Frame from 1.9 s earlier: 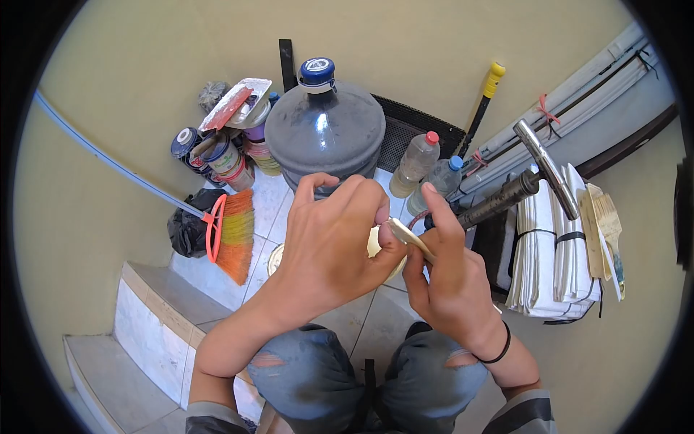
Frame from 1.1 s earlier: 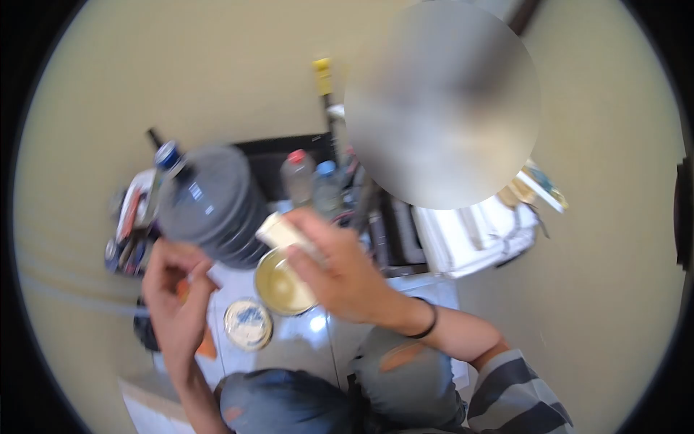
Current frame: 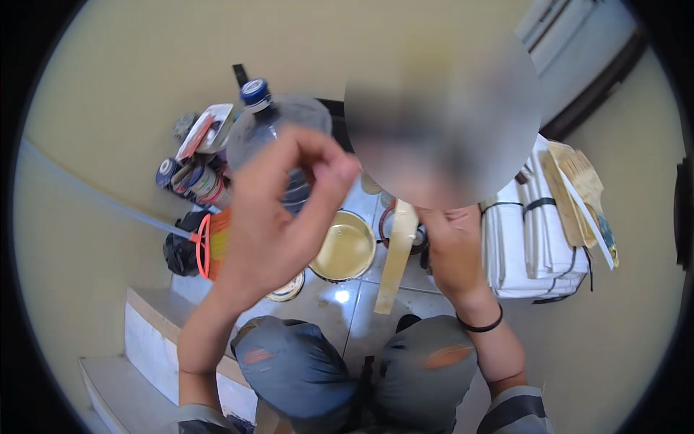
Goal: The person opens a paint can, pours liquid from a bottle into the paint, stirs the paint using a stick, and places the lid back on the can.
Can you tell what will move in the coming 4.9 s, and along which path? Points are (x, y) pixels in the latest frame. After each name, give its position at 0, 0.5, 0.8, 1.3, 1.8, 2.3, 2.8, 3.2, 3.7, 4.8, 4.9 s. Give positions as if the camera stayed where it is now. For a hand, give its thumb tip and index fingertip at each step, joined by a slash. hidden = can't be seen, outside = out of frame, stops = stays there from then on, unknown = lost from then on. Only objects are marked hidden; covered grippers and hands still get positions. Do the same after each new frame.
flat pale yellow stirring stick: (399, 247) (245, 223) (241, 261) (223, 254) (190, 218) (256, 187) (287, 227) (272, 237) (319, 228) (385, 256) (395, 265)
clear plastic bottle with blue neck ring: (397, 174) (397, 174) (397, 174) (383, 185) (321, 177) (281, 269) (306, 303) (283, 310) (309, 317) (330, 322) (335, 322)
small blue bottle cap: hidden hidden hidden hidden (351, 132) (263, 256) (347, 265) (387, 284) hidden (397, 285) (397, 285)
left hand: (358, 180)/(351, 164) (230, 263)/(248, 265) (228, 300)/(231, 296) (217, 299)/(219, 278) (230, 275)/(210, 240) (299, 302)/(267, 232) (291, 339)/(289, 278) (290, 335)/(278, 278) (305, 337)/(307, 291) (330, 338)/(334, 303) (335, 338)/(339, 302)
right hand: (411, 179)/(383, 177) (345, 90)/(353, 90) (393, 143)/(402, 142) (389, 165)/(398, 153) (326, 136)/(350, 128) (212, 272)/(281, 230) (338, 291)/(324, 256) (382, 289)/(385, 274) (317, 235)/(309, 240) (392, 259)/(390, 265) (400, 266)/(396, 275)

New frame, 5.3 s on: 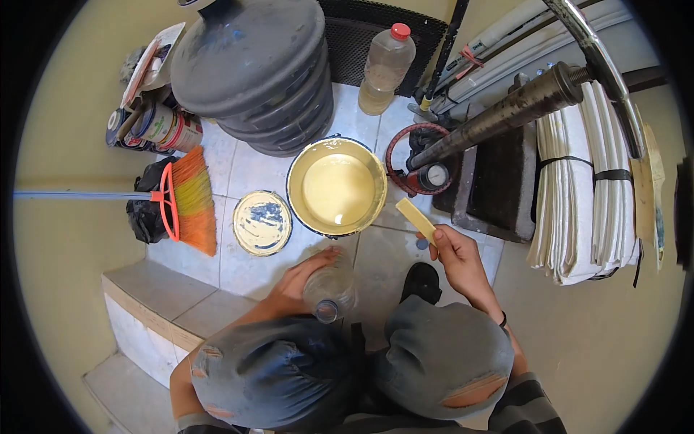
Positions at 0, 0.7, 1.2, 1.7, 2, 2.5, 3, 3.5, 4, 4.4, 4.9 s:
flat pale yellow stirring stick: (429, 231) (429, 242) (432, 240) (435, 248) (434, 250) (432, 248) (429, 224) (437, 213) (450, 222) (458, 229) (459, 238)
clear plastic bottle with blue neck ring: (331, 288) (353, 306) stops
left hand: (334, 305)/(334, 258) (343, 236)/(340, 204) (424, 239)/(431, 234) (420, 241)/(428, 238) (416, 241)/(428, 238) (428, 243)/(433, 236) (430, 251)/(430, 244) (427, 232)/(428, 223) (428, 253)/(434, 244) (432, 252)/(440, 244) (447, 238)/(450, 224)
right hand: (437, 229)/(422, 241) (436, 241)/(419, 252) (444, 261)/(422, 234) (443, 264)/(425, 260) (444, 265)/(429, 265) (443, 262)/(421, 249) (448, 266)/(432, 237) (444, 248)/(424, 227) (449, 237)/(430, 221) (463, 242)/(446, 222) (468, 239)/(444, 231)

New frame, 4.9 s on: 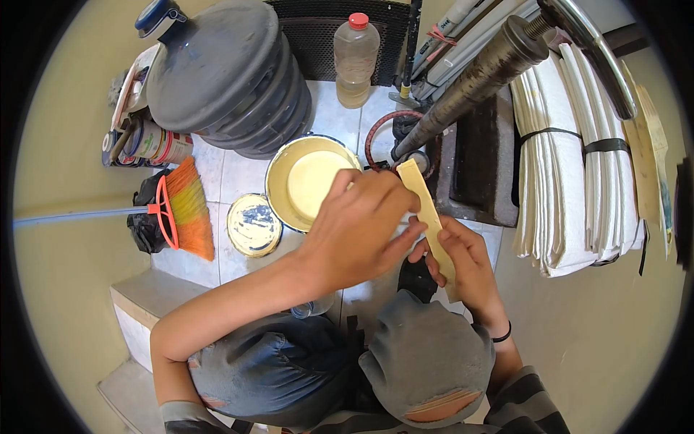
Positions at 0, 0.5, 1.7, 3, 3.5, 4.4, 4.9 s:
flat pale yellow stirring stick: (433, 228) (428, 220) (329, 183) (314, 197) (312, 175) (322, 195) (303, 174)
clear plastic bottle with blue neck ring: (313, 305) (313, 305) (199, 261) (240, 241) (244, 236) (238, 233) (221, 236)
left hand: (413, 229)/(412, 214) (269, 275)/(263, 250) (242, 287)/(209, 237) (252, 275)/(229, 237) (253, 268)/(227, 234) (250, 268)/(223, 230) (244, 265)/(209, 226)
right hand: (442, 228)/(416, 221) (420, 229)/(404, 230) (356, 182)/(352, 177) (318, 192)/(328, 194) (319, 176)/(330, 178) (323, 192)/(333, 191) (309, 177)/(318, 175)

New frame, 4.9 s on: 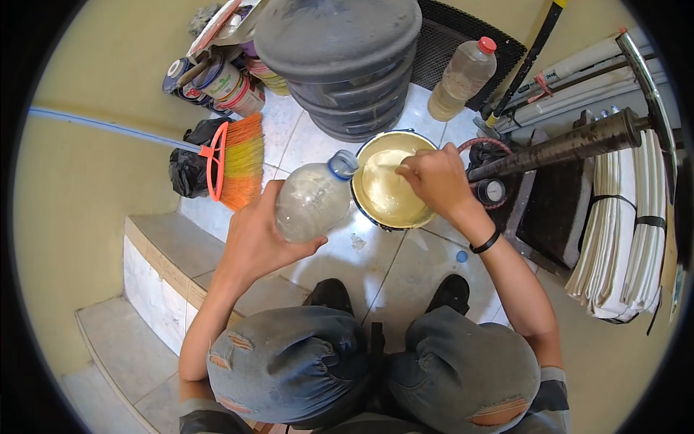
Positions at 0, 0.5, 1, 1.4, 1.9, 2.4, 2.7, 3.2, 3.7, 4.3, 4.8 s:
flat pale yellow stirring stick: (397, 167) (427, 169) (426, 191) (401, 184) (393, 162) (427, 175) (380, 172) (416, 168) (399, 204) (383, 175) (423, 165)
clear plastic bottle with blue neck ring: (312, 201) (288, 233) (257, 150) (276, 125) (279, 126) (278, 137) stops
left hand: (319, 239)/(290, 186) (312, 261)/(286, 215) (285, 165)/(251, 129) (297, 126)/(265, 106) (301, 131)/(268, 110) (301, 146)/(260, 119) (290, 161)/(244, 131) (375, 429)/(383, 401) (379, 390)/(392, 361) stops
right hand: (403, 172)/(410, 173) (436, 169)/(443, 172) (432, 191)/(443, 196) (405, 183)/(416, 189) (399, 166)/(412, 171) (429, 178)/(440, 177) (388, 173)/(402, 175) (419, 160)/(425, 153) (405, 204)/(412, 202) (388, 177)/(398, 178) (435, 162)/(438, 163)

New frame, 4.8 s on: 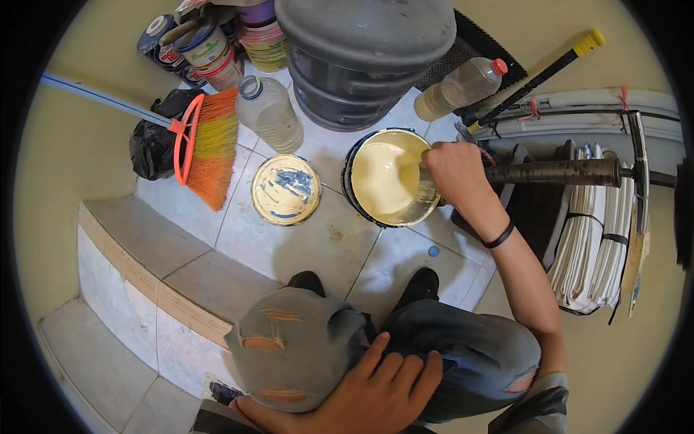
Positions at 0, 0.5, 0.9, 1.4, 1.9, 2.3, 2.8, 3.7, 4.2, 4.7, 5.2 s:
flat pale yellow stirring stick: (421, 166) (397, 153) (419, 196) (406, 150) (384, 189) (402, 155) (414, 181) (407, 154) (413, 190) (410, 164) (415, 163)
left hand: (418, 387)/(431, 357) (418, 388)/(431, 358) (413, 390)/(427, 361) (414, 395)/(421, 368) (412, 388)/(425, 358) stops
right hand: (434, 165)/(435, 166) (405, 158)/(403, 154) (428, 196)/(431, 196) (416, 154)/(424, 154) (390, 188)/(395, 188) (408, 159)/(417, 159) (417, 177)/(423, 176) (414, 159)/(418, 157) (420, 189)/(422, 186) (427, 162)/(429, 159) (434, 163)/(445, 150)

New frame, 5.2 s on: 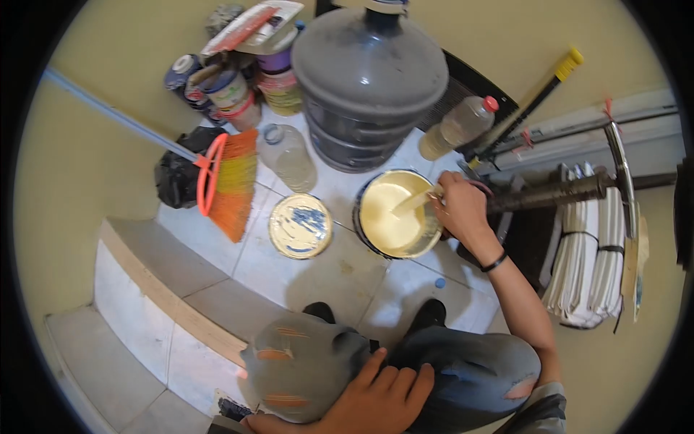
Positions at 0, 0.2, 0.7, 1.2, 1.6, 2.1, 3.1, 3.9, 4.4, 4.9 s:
left hand: (412, 397)/(424, 369) (413, 396)/(424, 368) (421, 390)/(431, 364) (174, 220)/(155, 177) (187, 230)/(164, 220) (193, 179)/(177, 180) (375, 300)/(386, 202) (386, 311)/(385, 253) (404, 316)/(415, 264) (433, 310)/(463, 256)
right hand: (434, 199)/(444, 187) (434, 198)/(444, 184) (431, 186)/(444, 162) (464, 179)/(478, 146) (480, 223)/(491, 182) (372, 226)/(375, 170) (459, 218)/(485, 201) (422, 250)/(380, 285) (435, 271)/(457, 251) (450, 229)/(503, 182)

